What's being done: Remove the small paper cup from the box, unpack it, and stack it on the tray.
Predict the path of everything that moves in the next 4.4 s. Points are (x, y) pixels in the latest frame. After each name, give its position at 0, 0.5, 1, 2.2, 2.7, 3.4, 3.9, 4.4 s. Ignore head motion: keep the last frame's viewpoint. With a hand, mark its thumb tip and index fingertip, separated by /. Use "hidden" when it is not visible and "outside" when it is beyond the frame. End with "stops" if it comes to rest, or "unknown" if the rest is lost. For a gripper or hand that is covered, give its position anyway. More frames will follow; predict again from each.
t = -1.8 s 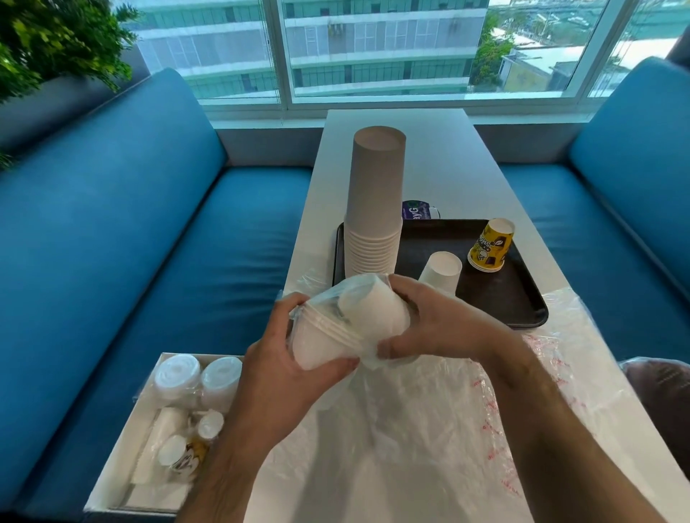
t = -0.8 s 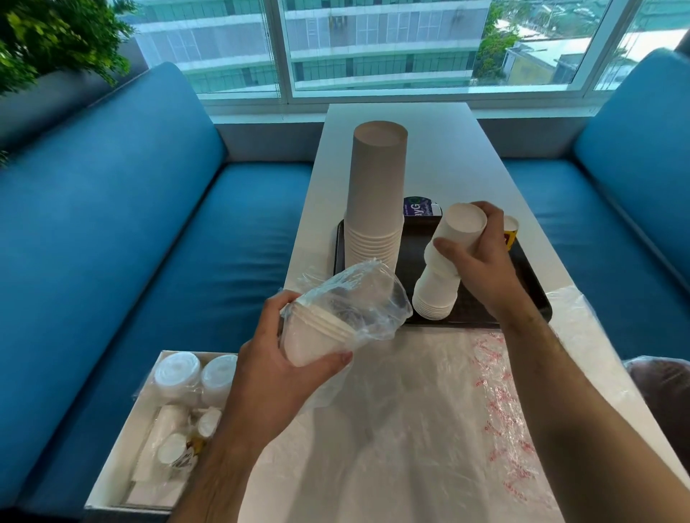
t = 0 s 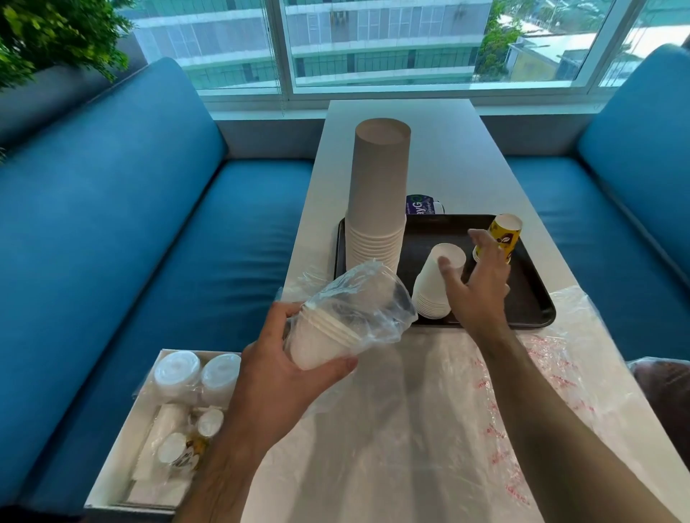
small white paper cup: hidden hidden hidden (369, 326) (384, 313) (450, 250) (441, 270) (446, 268)
small white paper cup: (320, 340) (330, 340) (324, 340) (313, 353) (309, 346) (307, 352) (307, 353) (317, 350)
clear plastic bag: (351, 313) (356, 324) (348, 322) (347, 333) (340, 327) (345, 330) (341, 330) (346, 326)
left hand: (361, 365)/(313, 310) (372, 362)/(322, 312) (369, 356)/(318, 300) (353, 369)/(308, 307) (352, 358)/(308, 307) (350, 370)/(308, 314) (345, 371)/(300, 311) (362, 371)/(313, 317)
right hand: (440, 260)/(465, 234) (373, 328)/(358, 325) (351, 338)/(343, 333) (370, 349)/(374, 294) (369, 330)/(377, 282) (421, 256)/(464, 224) (411, 268)/(460, 248) (389, 316)/(371, 315)

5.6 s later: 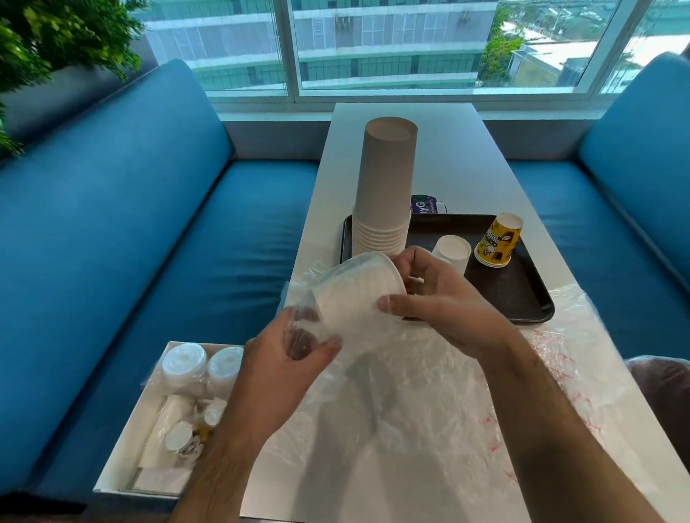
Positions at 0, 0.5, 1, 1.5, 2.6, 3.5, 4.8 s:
small white paper cup: (359, 295) (406, 302) (464, 227) (446, 261) stops
clear plastic bag: (340, 304) (329, 323) (323, 305) (303, 293) (322, 302) (376, 312) (375, 304)
left hand: (343, 335)/(323, 317) (322, 325)/(318, 327) (318, 319)/(312, 310) (300, 304)/(304, 296) (270, 281)/(258, 268) (318, 287)/(349, 345) (329, 286)/(329, 263)
right hand: (372, 313)/(391, 285) (400, 340)/(398, 289) (431, 249)/(477, 207) (415, 277)/(459, 248) (378, 284)/(371, 276) (428, 320)/(416, 241) (456, 317)/(448, 226)

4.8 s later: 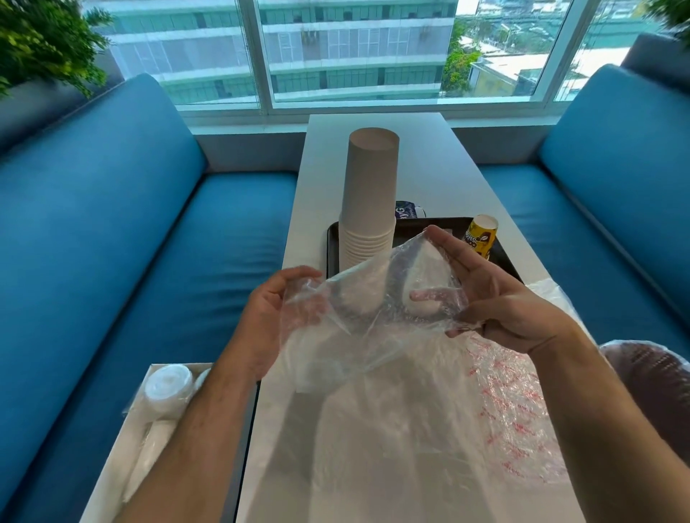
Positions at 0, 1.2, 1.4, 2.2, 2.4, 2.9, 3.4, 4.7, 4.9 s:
clear plastic bag: (370, 310) (366, 295) (367, 294) (372, 310) (357, 318) (389, 298) (480, 362) (486, 399) (486, 399)
left hand: (324, 294)/(322, 272) (305, 359)/(304, 259) (309, 359)/(300, 251) (301, 377)/(305, 247) (319, 373)/(342, 251) (376, 311)/(408, 280) (484, 315)/(518, 288) (492, 393)/(540, 368) (481, 386)/(539, 351)
right hand: (448, 316)/(434, 230) (452, 310)/(440, 239) (429, 318)/(418, 254) (461, 318)/(458, 226) (445, 298)/(442, 233) (466, 341)/(454, 341) (553, 382)/(543, 362) (504, 430)/(502, 382) (498, 451)/(498, 389)

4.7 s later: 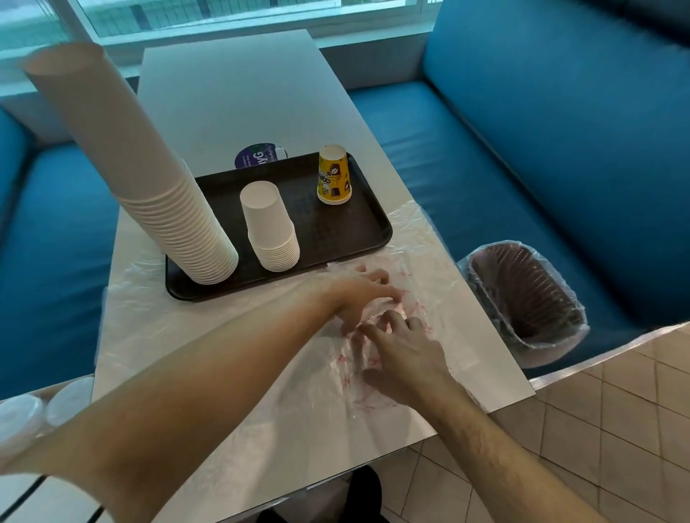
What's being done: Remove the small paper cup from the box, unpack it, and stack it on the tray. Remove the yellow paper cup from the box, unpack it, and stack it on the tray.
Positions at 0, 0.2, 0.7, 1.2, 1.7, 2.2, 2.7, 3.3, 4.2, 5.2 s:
clear plastic bag: (383, 329) (382, 329) (383, 323) (367, 331) stops
stack of yellow paper cups in plastic sleeve: hidden hidden hidden hidden (13, 517) (33, 511) (22, 521) outside outside outside
left hand: (353, 333)/(398, 295) (341, 330)/(396, 279) (361, 313)/(384, 267) (179, 357)/(181, 335) (5, 519)/outside (52, 510)/(38, 465) (28, 522)/(14, 507) outside outside (108, 389)/(12, 304)
right hand: (360, 368)/(358, 321) (354, 390)/(355, 329) (351, 400)/(353, 327) (197, 369)/(187, 342) (2, 498)/(19, 483) (14, 495)/(56, 491) (17, 494)/(62, 488) outside outside (42, 354)/outside

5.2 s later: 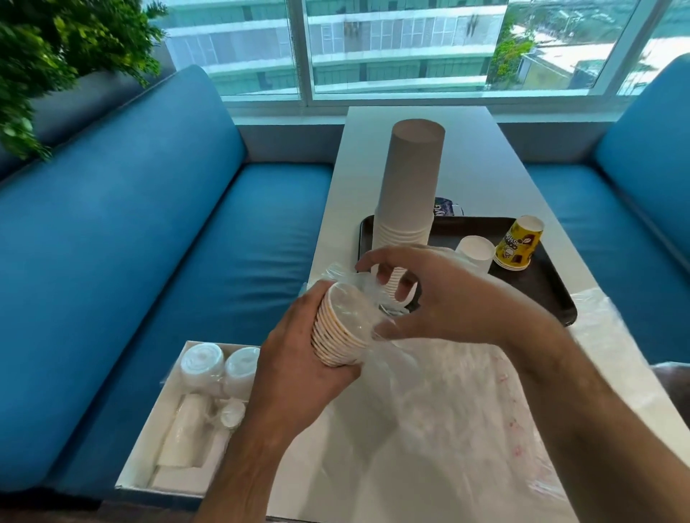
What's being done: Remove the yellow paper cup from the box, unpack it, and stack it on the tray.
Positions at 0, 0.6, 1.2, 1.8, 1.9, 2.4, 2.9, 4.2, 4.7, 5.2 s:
stack of yellow paper cups in plastic sleeve: (343, 329) (361, 335) (367, 336) (375, 340) (375, 342) (364, 400) (378, 374) (384, 331) (420, 316) (432, 323)
yellow paper cup with coffee print: hidden hidden hidden hidden hidden hidden hidden (459, 278) (568, 218) (535, 203)
left hand: (366, 371)/(340, 285) (386, 381)/(359, 292) (392, 374)/(365, 292) (405, 373)/(366, 296) (410, 376)/(368, 297) (403, 412)/(399, 367) (438, 372)/(392, 298) (428, 305)/(375, 261) (463, 293)/(406, 252) (469, 304)/(411, 258)
right hand: (364, 329)/(350, 264) (408, 244)/(398, 222) (439, 226)/(433, 233) (450, 271)/(426, 274) (450, 329)/(416, 301) (465, 339)/(433, 309) (449, 289)/(432, 292) (487, 304)/(476, 271) (534, 244)/(560, 210) (514, 219)/(539, 193)

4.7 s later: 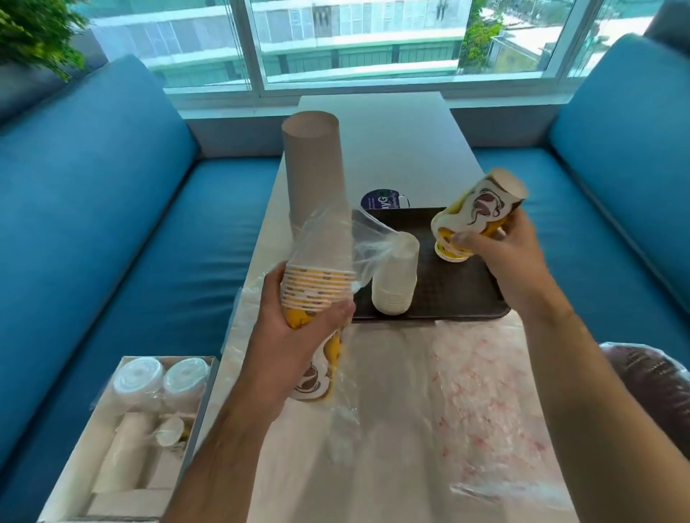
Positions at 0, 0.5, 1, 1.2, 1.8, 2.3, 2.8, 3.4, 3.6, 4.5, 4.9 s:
stack of yellow paper cups in plastic sleeve: (314, 329) (327, 335) (320, 339) (319, 344) (314, 350) (334, 338) (330, 333) (316, 339) (317, 339) (300, 346) (312, 343)
small yellow printed paper cup: (453, 246) (459, 240) (451, 276) (448, 286) hidden hidden hidden hidden hidden hidden hidden
yellow paper cup with coffee print: (480, 211) (461, 194) (456, 237) (458, 249) (448, 279) (444, 306) stops
yellow paper cup with coffee print: hidden hidden hidden hidden hidden hidden hidden (365, 283) (359, 286) (435, 273) (458, 249)
left hand: (351, 302)/(305, 258) (359, 314)/(312, 264) (349, 320)/(302, 267) (355, 333)/(302, 275) (351, 345)/(296, 281) (374, 362)/(320, 291) (371, 362)/(321, 283) (353, 358)/(305, 282) (354, 356)/(306, 281) (343, 344)/(291, 266) (349, 348)/(302, 277)
right hand: (448, 240)/(477, 202) (443, 212)/(467, 183) (441, 260)/(462, 221) (439, 270)/(463, 233) (426, 296)/(459, 262) (394, 281)/(381, 282) (362, 319)/(348, 310) (373, 284)/(370, 284) (374, 287)/(363, 290) (400, 311)/(434, 256) (427, 259)/(474, 234)

